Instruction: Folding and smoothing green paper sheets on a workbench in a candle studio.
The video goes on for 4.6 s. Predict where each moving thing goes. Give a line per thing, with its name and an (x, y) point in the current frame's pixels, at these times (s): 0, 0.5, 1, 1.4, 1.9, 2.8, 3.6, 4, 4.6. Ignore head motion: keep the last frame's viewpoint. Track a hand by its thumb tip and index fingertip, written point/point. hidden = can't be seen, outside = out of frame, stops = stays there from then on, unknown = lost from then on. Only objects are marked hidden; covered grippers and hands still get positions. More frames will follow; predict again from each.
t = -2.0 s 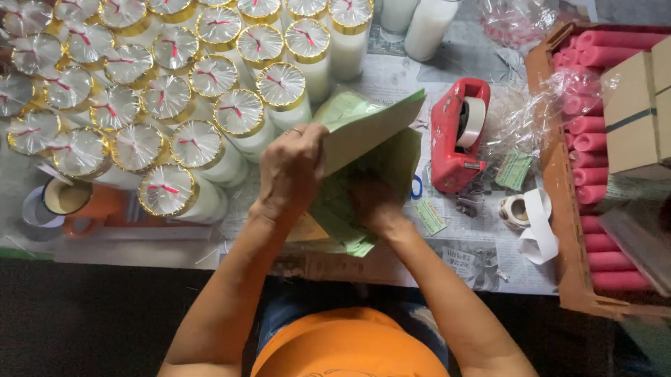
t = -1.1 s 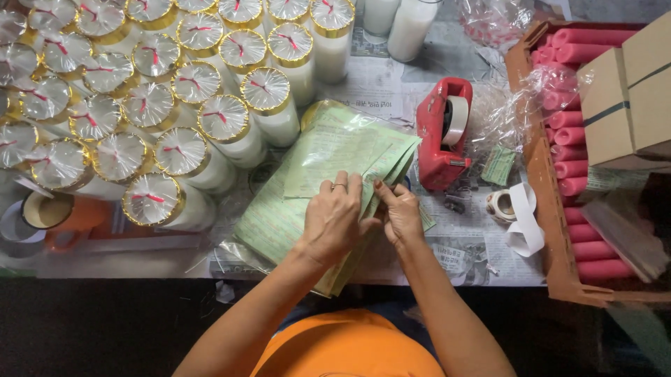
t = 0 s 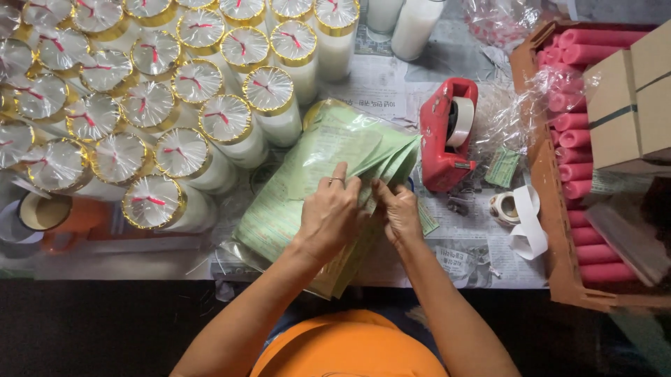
green printed paper sheets in a clear plastic bag: (327, 191) (331, 188) (328, 190) (326, 191) (324, 196) stops
left hand: (363, 209)/(353, 187) (336, 181)/(332, 179) (337, 184)/(348, 171) (360, 197)/(357, 177) (376, 226)/(354, 201) (330, 183)/(324, 180) (355, 214)/(345, 207) (364, 215)/(343, 205) (313, 166)/(313, 165)
right hand: (374, 182)/(381, 195) (376, 190)/(380, 189) (380, 198)/(389, 180) (390, 186)/(380, 192) (373, 190)/(383, 206) (381, 206)/(380, 206) (380, 193)/(383, 202) (370, 201)/(375, 206) (375, 206)/(377, 217)

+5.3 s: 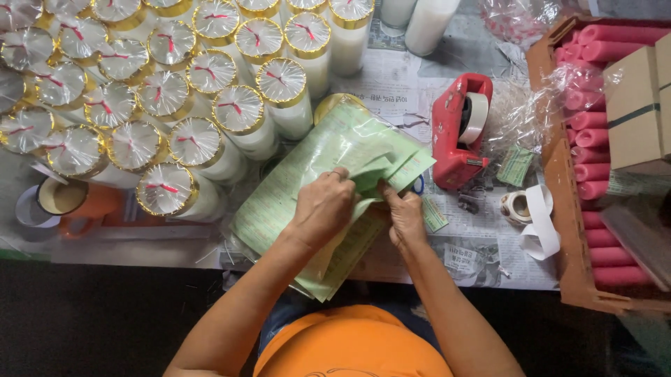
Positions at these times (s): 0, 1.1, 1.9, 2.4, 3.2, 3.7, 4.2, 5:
green printed paper sheets in a clear plastic bag: (330, 194) (332, 198) (329, 192) (327, 170) (339, 153) (333, 149) (346, 148) (335, 142)
left hand: (358, 199)/(349, 196) (385, 223)/(364, 205) (367, 199)/(357, 192) (336, 199)/(347, 174) (326, 148)/(346, 137) (322, 146)/(345, 134) (319, 129)/(347, 113) (327, 134)/(353, 119)
right hand: (380, 182)/(381, 184) (399, 216)/(399, 213) (369, 187)/(373, 194) (344, 179)/(351, 178) (364, 213)/(358, 204) (353, 205)/(359, 198) (361, 199)/(357, 188) (356, 189)/(353, 181)

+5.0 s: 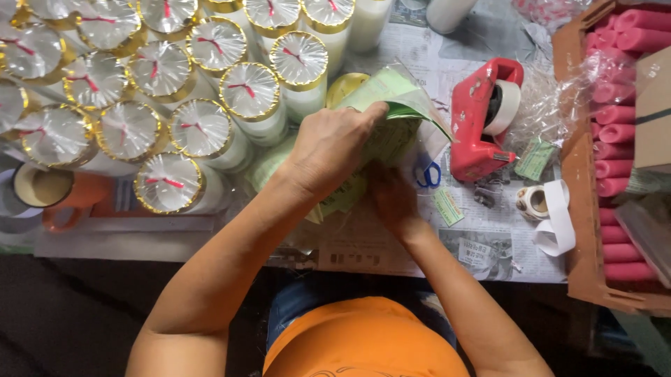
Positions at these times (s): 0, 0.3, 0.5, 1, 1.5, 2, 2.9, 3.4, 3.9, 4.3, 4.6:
green printed paper sheets in a clear plastic bag: (362, 136) (359, 133) (357, 136) (359, 137) (370, 132) (369, 133) (367, 140) (373, 145) (373, 144) (373, 143) (364, 144)
left hand: (353, 126)/(383, 110) (356, 123)/(381, 113) (358, 123)/(380, 114) (360, 126)/(380, 114) (353, 109)/(378, 100) (352, 107)/(374, 100) (363, 121)/(383, 110) (366, 125)/(389, 112) (365, 127)/(389, 110) (366, 129)/(388, 115) (366, 130)/(383, 116)
right hand: (371, 182)/(369, 174) (367, 197)/(358, 178) (382, 183)/(377, 170) (385, 176)/(385, 175) (336, 153)/(334, 144) (335, 162)/(341, 127) (431, 139)/(430, 130) (426, 149)/(431, 133) (411, 154)/(412, 143) (345, 160)/(356, 157) (398, 147)/(407, 135)

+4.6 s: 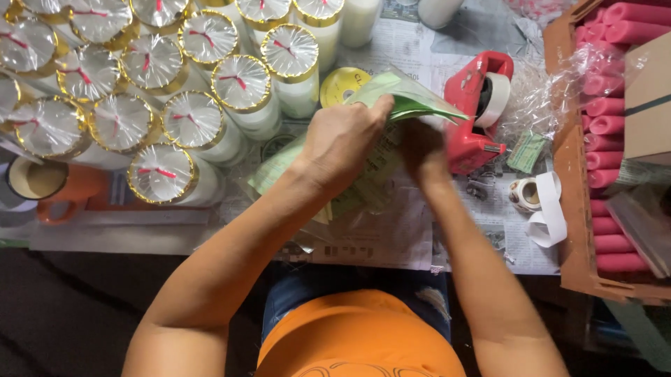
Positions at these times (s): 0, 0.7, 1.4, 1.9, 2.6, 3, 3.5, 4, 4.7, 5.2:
green printed paper sheets in a clear plastic bag: (362, 136) (347, 137) (370, 123) (375, 131) (381, 142) (379, 147) (348, 140) (342, 104) (359, 123) (355, 127)
left hand: (363, 122)/(380, 107) (379, 123)/(387, 116) (359, 140)/(379, 110) (361, 129)/(385, 111) (360, 147)/(399, 118) (362, 146)/(388, 132) (389, 240)/(393, 247) (346, 133)/(333, 128) (354, 137)/(348, 99) (350, 118)/(342, 128)
right hand: (397, 142)/(405, 130) (386, 128)/(391, 120) (388, 132)/(390, 129) (366, 137)/(354, 135) (365, 142)/(366, 142) (350, 164)/(351, 150) (357, 157)/(361, 141) (349, 145)/(354, 126) (365, 171)/(354, 156) (350, 177)/(352, 159)

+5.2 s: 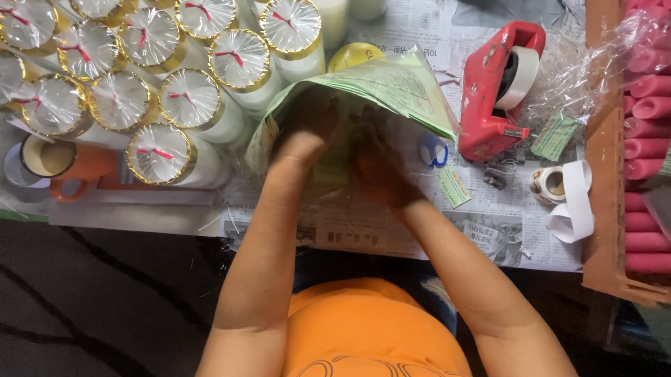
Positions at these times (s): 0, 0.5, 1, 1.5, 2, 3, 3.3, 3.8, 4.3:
left hand: (344, 95)/(338, 106) (344, 97)/(338, 115) (343, 102)/(350, 118) (355, 98)/(349, 117) (381, 94)/(356, 115) (375, 93)/(360, 113) (376, 96)/(358, 124) (386, 84)/(360, 93) (379, 86)/(360, 95)
right hand: (350, 159)/(352, 139) (353, 144)/(350, 126) (356, 170)/(354, 147) (376, 188)/(365, 175) (375, 189)/(364, 177) (378, 170)/(379, 126) (391, 142)/(395, 134) (374, 145)/(382, 121) (369, 146)/(371, 121)

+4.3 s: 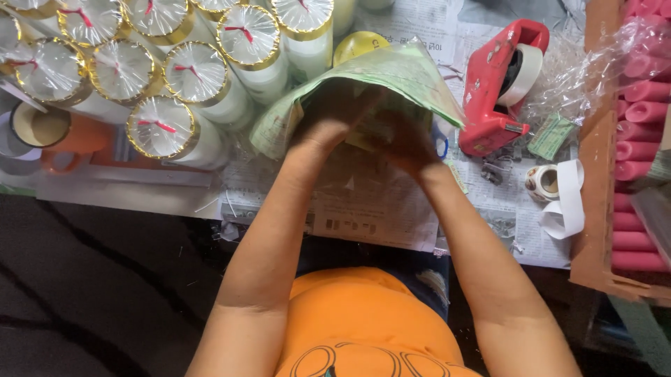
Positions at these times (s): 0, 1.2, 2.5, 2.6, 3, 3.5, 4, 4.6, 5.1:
green printed paper sheets in a clear plastic bag: (356, 92) (359, 91) (367, 111) (375, 118) (382, 101) (380, 99) (372, 96) (370, 87) (374, 94)
left hand: (389, 72)/(367, 83) (389, 89)/(371, 54) (397, 121)/(417, 110) (351, 97)/(401, 55) (347, 95)/(361, 90) (359, 35)/(377, 40) (337, 73)/(366, 75) (359, 59)/(372, 69) (343, 73)/(366, 76)
right hand: (370, 137)/(373, 113) (400, 100)/(397, 91) (407, 102)/(403, 103) (437, 132)/(445, 120) (425, 120)/(437, 116) (362, 163)/(370, 146) (377, 142)/(370, 134) (376, 93)/(396, 73) (411, 135)/(409, 121)

